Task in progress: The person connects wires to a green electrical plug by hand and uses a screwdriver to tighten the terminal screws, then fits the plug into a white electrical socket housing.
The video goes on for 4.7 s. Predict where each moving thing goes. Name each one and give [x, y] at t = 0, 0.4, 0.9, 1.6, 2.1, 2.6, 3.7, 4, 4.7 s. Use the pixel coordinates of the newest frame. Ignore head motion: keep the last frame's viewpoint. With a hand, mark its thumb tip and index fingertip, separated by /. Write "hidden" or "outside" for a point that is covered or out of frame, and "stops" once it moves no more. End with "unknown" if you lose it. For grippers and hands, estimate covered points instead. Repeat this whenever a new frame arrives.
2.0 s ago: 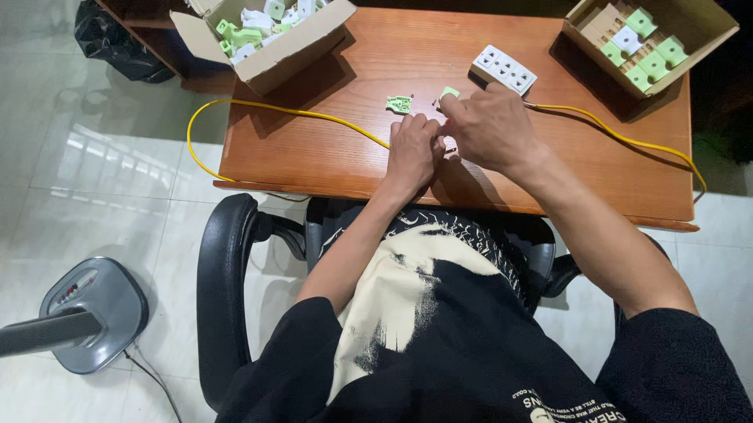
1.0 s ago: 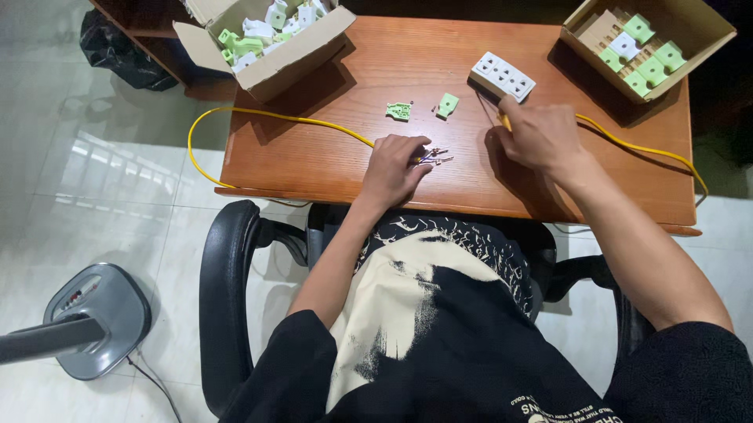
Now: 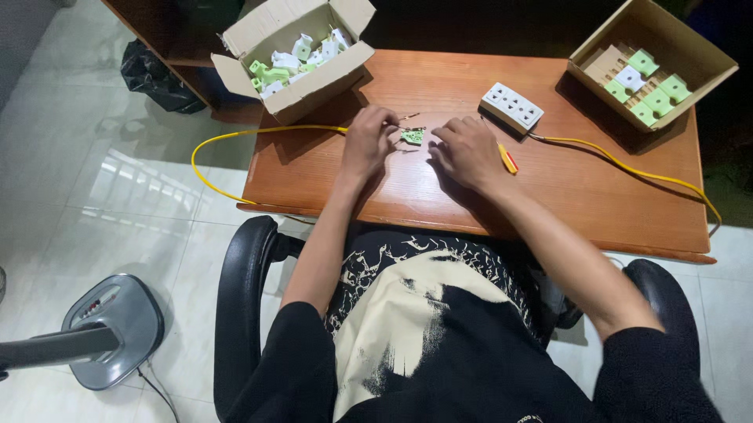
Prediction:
green plug base half: [412, 137] [415, 137] [431, 156] [435, 162] stops
yellow cable: [261, 130] [265, 130] [289, 131] [292, 132] [295, 132] stops
left hand: [399, 127]/[398, 125] [408, 137]/[407, 135] [426, 167]/[425, 159] [425, 168]/[429, 159] stops
right hand: [434, 151]/[434, 136] [418, 148]/[416, 120] [432, 161]/[432, 142] [449, 155]/[438, 150] [450, 159]/[440, 163] [450, 167]/[440, 158] [451, 163]/[446, 167] [450, 163]/[438, 171] [454, 165]/[443, 173]

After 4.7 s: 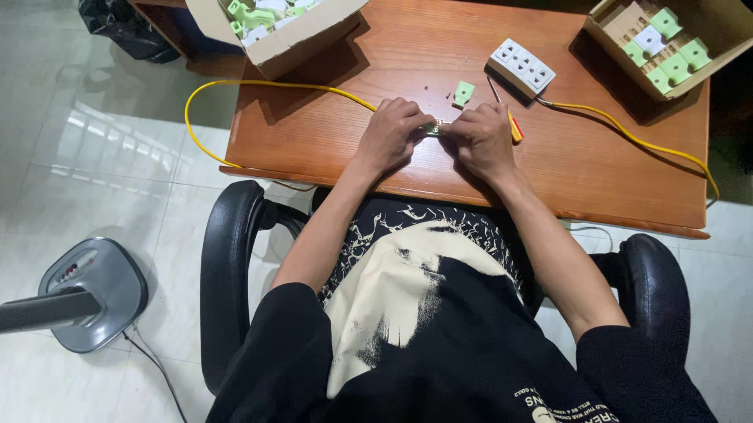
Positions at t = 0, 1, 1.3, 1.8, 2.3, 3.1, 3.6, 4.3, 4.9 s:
green plug cover half: [464, 93] [464, 93] [464, 93] [464, 93] [464, 93] [464, 93] [469, 90] [428, 123] [436, 122]
left hand: [425, 131]/[434, 125] [427, 131]/[434, 124] [424, 133]/[435, 124] [426, 132]/[431, 127] [426, 132]/[429, 135] [439, 90]/[457, 78] [472, 92]/[465, 75] [428, 134]/[433, 108] [422, 133]/[438, 107]
right hand: [456, 129]/[444, 137] [450, 137]/[438, 135] [449, 143]/[439, 136] [449, 142]/[441, 135] [447, 142]/[441, 136] [441, 140]/[438, 131] [446, 136]/[451, 141] [445, 144]/[444, 137] [445, 143]/[444, 139]

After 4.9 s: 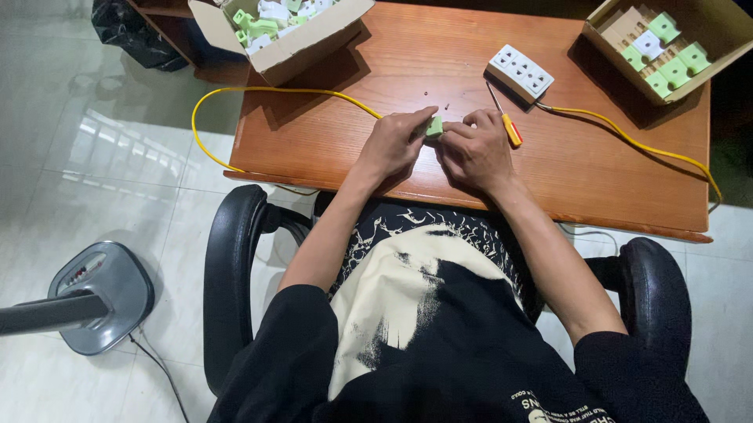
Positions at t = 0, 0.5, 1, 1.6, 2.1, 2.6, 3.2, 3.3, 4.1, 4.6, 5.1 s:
green plug base half: [433, 134] [431, 134] [429, 138] [430, 136] [431, 137] [436, 137] [435, 142] [435, 140] [434, 112] [423, 104] [431, 107]
green plug cover half: [434, 127] [433, 128] [430, 125] [431, 129] [433, 131] [436, 133] [436, 139] [436, 137] [435, 110] [422, 103] [431, 106]
yellow cable: [292, 90] [294, 91] [294, 89] [294, 90] [295, 91] [296, 90] [296, 92] [295, 93] [302, 101] [294, 106] [297, 108]
left hand: [422, 138]/[437, 112] [420, 140]/[430, 123] [425, 137]/[432, 116] [421, 140]/[427, 129] [421, 138]/[421, 140] [431, 134]/[423, 139] [430, 149]/[423, 138] [432, 151]/[423, 138] [437, 123]/[436, 107] [432, 112]/[422, 101] [438, 116]/[432, 102]
right hand: [444, 148]/[443, 144] [445, 147]/[442, 143] [443, 147]/[441, 142] [444, 150]/[441, 143] [452, 134]/[457, 87] [449, 122]/[447, 113] [427, 153]/[432, 130] [432, 148]/[436, 129] [455, 115]/[453, 102] [444, 104]/[449, 103] [439, 110]/[442, 110]

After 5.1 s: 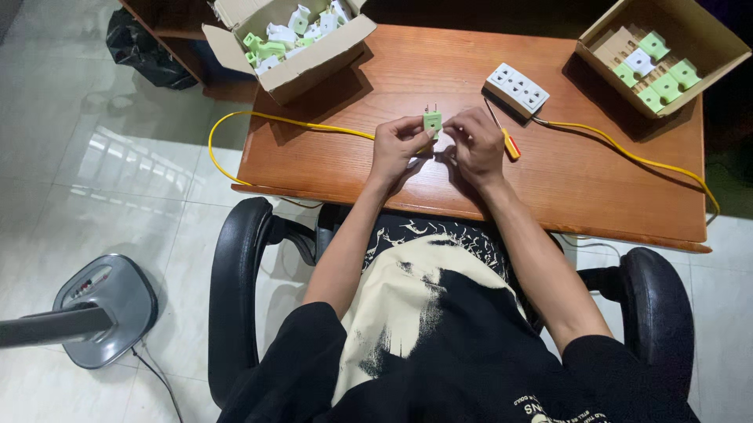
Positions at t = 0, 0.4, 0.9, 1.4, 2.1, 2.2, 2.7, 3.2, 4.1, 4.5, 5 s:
yellow and red screwdriver: [504, 133] [504, 133] [504, 133] [504, 133] [504, 133] [504, 133] [504, 133] [504, 133] [504, 133] [494, 110] [489, 135]
green plug base half: [432, 122] [440, 125] [440, 128] [446, 125] [455, 123] [455, 121] [458, 118] [455, 116] [453, 124] [433, 110] [432, 111]
green plug cover half: [432, 121] [440, 123] [440, 125] [446, 122] [455, 120] [456, 119] [458, 116] [455, 114] [453, 122] [433, 109] [432, 110]
left hand: [438, 131]/[432, 118] [442, 138]/[439, 121] [441, 143]/[438, 125] [444, 142]/[442, 113] [432, 103]/[427, 101] [428, 101]/[424, 98] [448, 115]/[455, 119] [456, 121]/[454, 110] [453, 137]/[451, 121] [442, 123]/[431, 108] [438, 120]/[427, 109]
right hand: [439, 125]/[442, 125] [436, 127]/[445, 126] [436, 131]/[441, 111] [445, 127]/[447, 106] [452, 127]/[455, 105] [451, 126]/[455, 103] [459, 121]/[464, 100] [455, 121]/[460, 98] [454, 127]/[460, 100] [476, 128]/[477, 115] [498, 146]/[495, 134]

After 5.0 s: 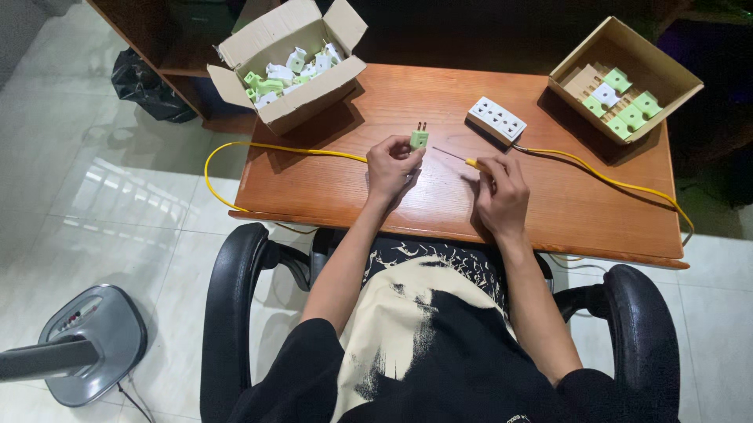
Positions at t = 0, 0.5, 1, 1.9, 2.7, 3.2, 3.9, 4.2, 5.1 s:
yellow and red screwdriver: [469, 161] [465, 164] [464, 165] [465, 172] stops
left hand: [424, 149]/[414, 139] [427, 156]/[419, 145] [429, 158]/[420, 148] stops
right hand: [481, 171]/[477, 161] [478, 171]/[477, 159] [474, 173]/[474, 161] [465, 178]/[473, 171] [461, 177]/[480, 174] [466, 175]/[476, 164] [464, 178]/[478, 170] [464, 177]/[478, 172] [461, 177]/[478, 179]

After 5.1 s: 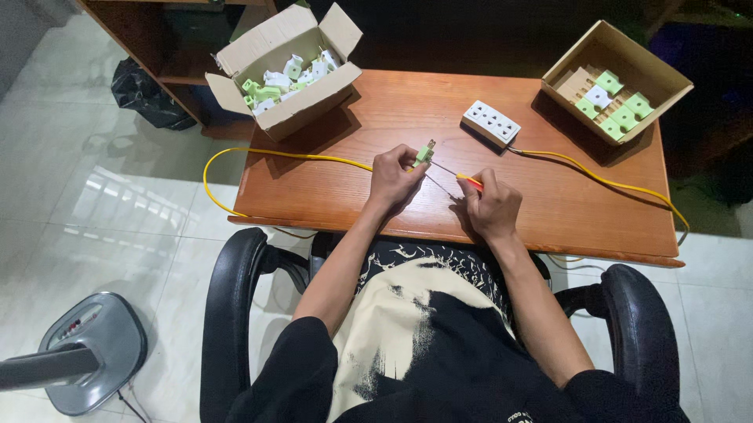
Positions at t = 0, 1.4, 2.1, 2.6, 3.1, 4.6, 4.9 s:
yellow and red screwdriver: [461, 177] [457, 178] [458, 178] [458, 179] [457, 177] [429, 110] [429, 110]
green plug base half: [424, 155] [423, 152] [425, 153] [424, 153] [421, 148] [411, 139] [413, 140]
green plug cover half: [425, 154] [424, 151] [425, 152] [424, 151] [421, 146] [411, 138] [413, 139]
left hand: [427, 166]/[420, 156] [426, 163]/[420, 154] [426, 166]/[421, 155] [426, 165]/[421, 155] [425, 160]/[418, 149] [407, 143]/[409, 122] [417, 148]/[405, 120]
right hand: [458, 180]/[474, 181] [452, 184]/[466, 178] [453, 183]/[468, 181] [452, 184]/[466, 182] [449, 181]/[463, 180] [459, 98]/[457, 96] [488, 144]/[512, 115]

